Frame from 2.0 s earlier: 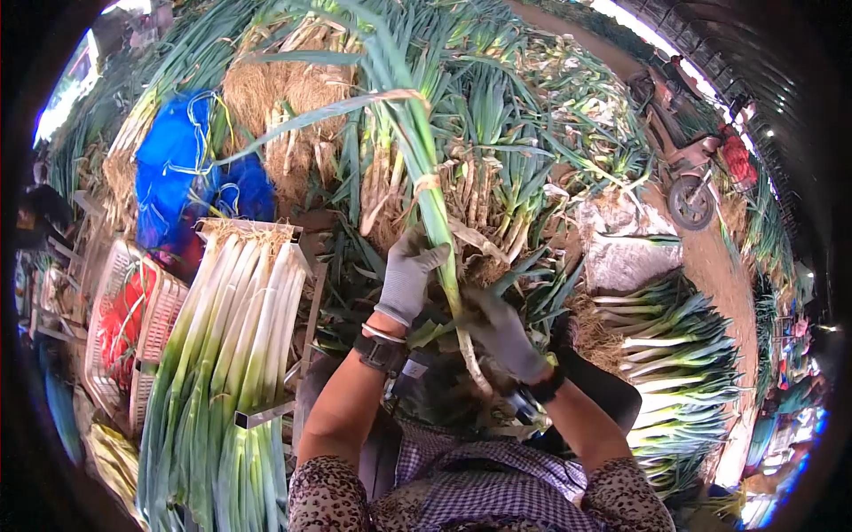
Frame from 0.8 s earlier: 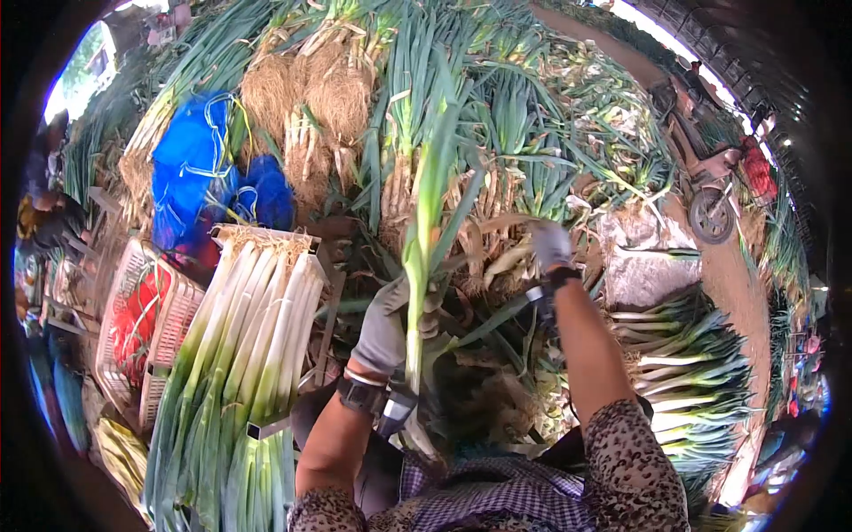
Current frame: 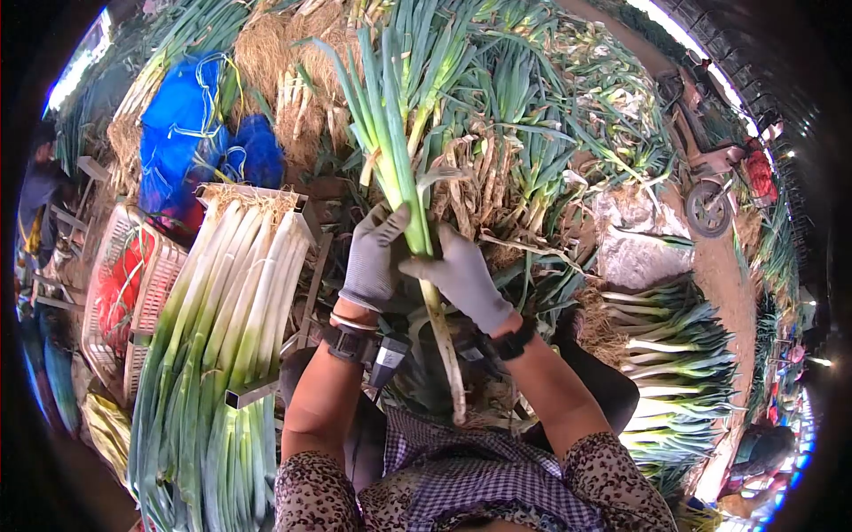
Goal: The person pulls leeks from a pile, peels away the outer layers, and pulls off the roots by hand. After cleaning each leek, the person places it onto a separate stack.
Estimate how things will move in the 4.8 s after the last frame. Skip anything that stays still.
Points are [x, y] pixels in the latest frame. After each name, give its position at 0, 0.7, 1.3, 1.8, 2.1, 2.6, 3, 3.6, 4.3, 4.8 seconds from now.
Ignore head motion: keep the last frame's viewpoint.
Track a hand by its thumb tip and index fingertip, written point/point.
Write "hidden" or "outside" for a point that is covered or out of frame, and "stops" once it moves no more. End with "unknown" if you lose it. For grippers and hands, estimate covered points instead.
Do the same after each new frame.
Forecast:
leek with green leaves: [417, 233] [411, 228] [376, 226] [386, 208] [408, 207] [409, 200] [407, 207] [396, 210] [380, 245] [458, 272]
left hand: [399, 205]/[409, 202] [394, 192]/[407, 187] [349, 190]/[377, 173] [377, 190]/[390, 183] [412, 205]/[419, 205] [418, 198]/[423, 193] [411, 199]/[416, 197] [403, 200]/[403, 201] [380, 219]/[384, 221] [414, 228]/[421, 221]
right hand: [405, 270]/[426, 247] [431, 270]/[445, 244] [459, 305]/[470, 303] [455, 331]/[455, 325] [465, 299]/[468, 284] [473, 301]/[476, 290] [498, 314]/[493, 312] [506, 360]/[512, 349] [538, 419]/[536, 384] [539, 371]/[540, 353]

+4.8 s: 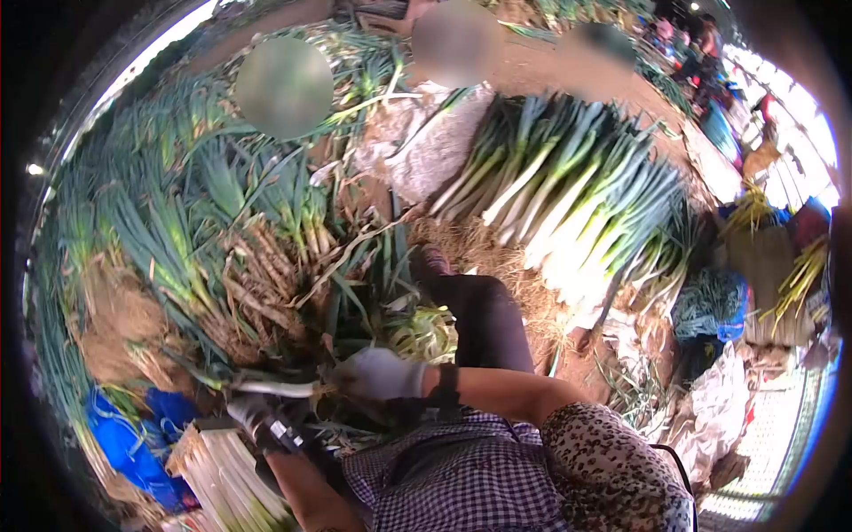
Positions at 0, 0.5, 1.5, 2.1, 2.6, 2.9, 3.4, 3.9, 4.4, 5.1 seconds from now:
leek with green leaves: [253, 387] [455, 212] hidden hidden hidden hidden hidden hidden hidden hidden
long thick leek: hidden hidden hidden [303, 235] [303, 235] [308, 249] [289, 243] [286, 302] [263, 325] [208, 397]
unpeeled leek with brown stalk: hidden hidden hidden [316, 228] [334, 220] stops
left hand: [230, 380]/[232, 369] [414, 209]/[429, 201] [302, 366]/[307, 361] [281, 360]/[288, 354] [272, 379]/[278, 373] [281, 384]/[287, 378] [284, 385]/[287, 375] [306, 365]/[315, 359] [212, 351]/[226, 336] [187, 408]/[187, 395]
right hand: [344, 391]/[338, 375] [547, 248]/[543, 232] [363, 265]/[357, 257] [301, 274]/[303, 245] [367, 265]/[357, 239] [307, 304]/[315, 291] [297, 272]/[295, 277] [320, 365]/[319, 365] [371, 434]/[338, 394] [205, 423]/[195, 405]

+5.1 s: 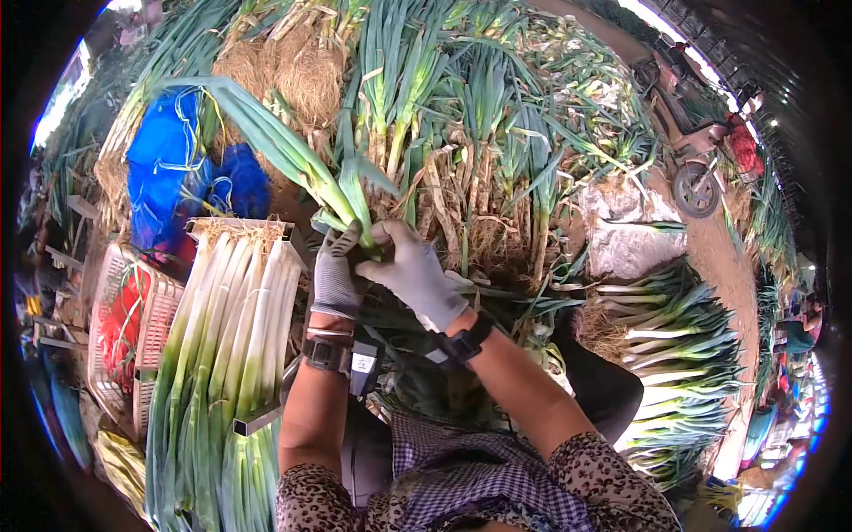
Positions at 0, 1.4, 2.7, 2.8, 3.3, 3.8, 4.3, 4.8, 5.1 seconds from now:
long thick leek: [359, 233] [395, 244] [365, 251] [373, 253] [375, 247] [387, 239] [388, 228] [385, 252] [398, 254]
left hand: [351, 225]/[360, 213] [406, 232]/[423, 227] [365, 220]/[371, 228] [376, 221]/[379, 229] [368, 213]/[374, 217] [370, 213]/[395, 212] [363, 201]/[385, 210] [364, 214]/[378, 227] [381, 220]/[401, 229]
right hand: [363, 263]/[375, 237] [419, 301]/[427, 289] [502, 360]/[498, 350] [503, 346]/[499, 331] [503, 335]/[495, 314] [461, 328]/[463, 295] [528, 327]/[527, 308] [549, 402]/[540, 383] [537, 334]/[534, 298]

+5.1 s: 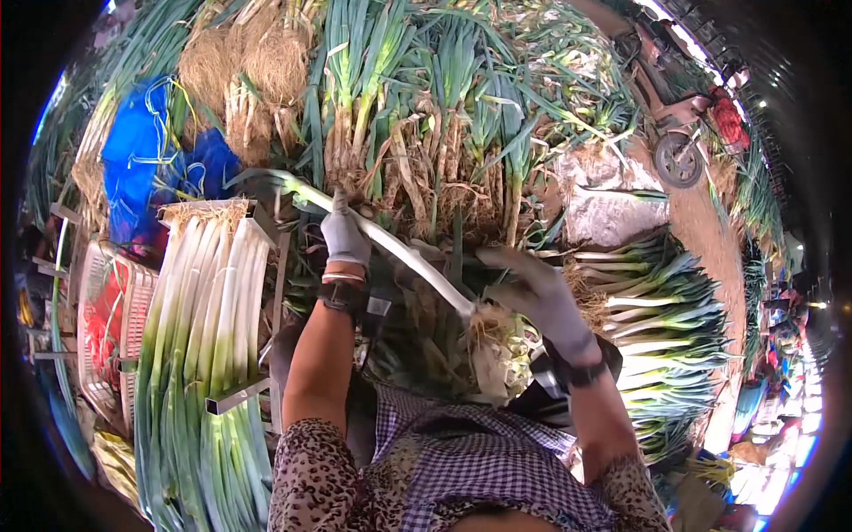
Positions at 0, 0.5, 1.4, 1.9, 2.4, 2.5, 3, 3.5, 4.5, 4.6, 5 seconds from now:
long thick leek: [359, 223] [355, 203] [347, 120] [393, 158] [431, 209] [421, 210] [542, 244] [90, 348] [144, 369] [147, 378] [149, 375]
left hand: [336, 188]/[357, 197] [328, 181]/[358, 182] [432, 149]/[435, 144] [470, 208]/[454, 215] [489, 323]/[482, 318] [480, 317]/[459, 328] [551, 340]/[556, 306] unknown
right hand: [493, 295]/[488, 257] [546, 306]/[543, 282] [439, 331]/[444, 307] [466, 328]/[462, 302] [731, 146]/[715, 154] [782, 217]/[784, 223] [779, 160]/[779, 115] [789, 131]/[668, 11] [523, 262]/[518, 254] [524, 257]/[516, 254] [514, 262]/[509, 261]

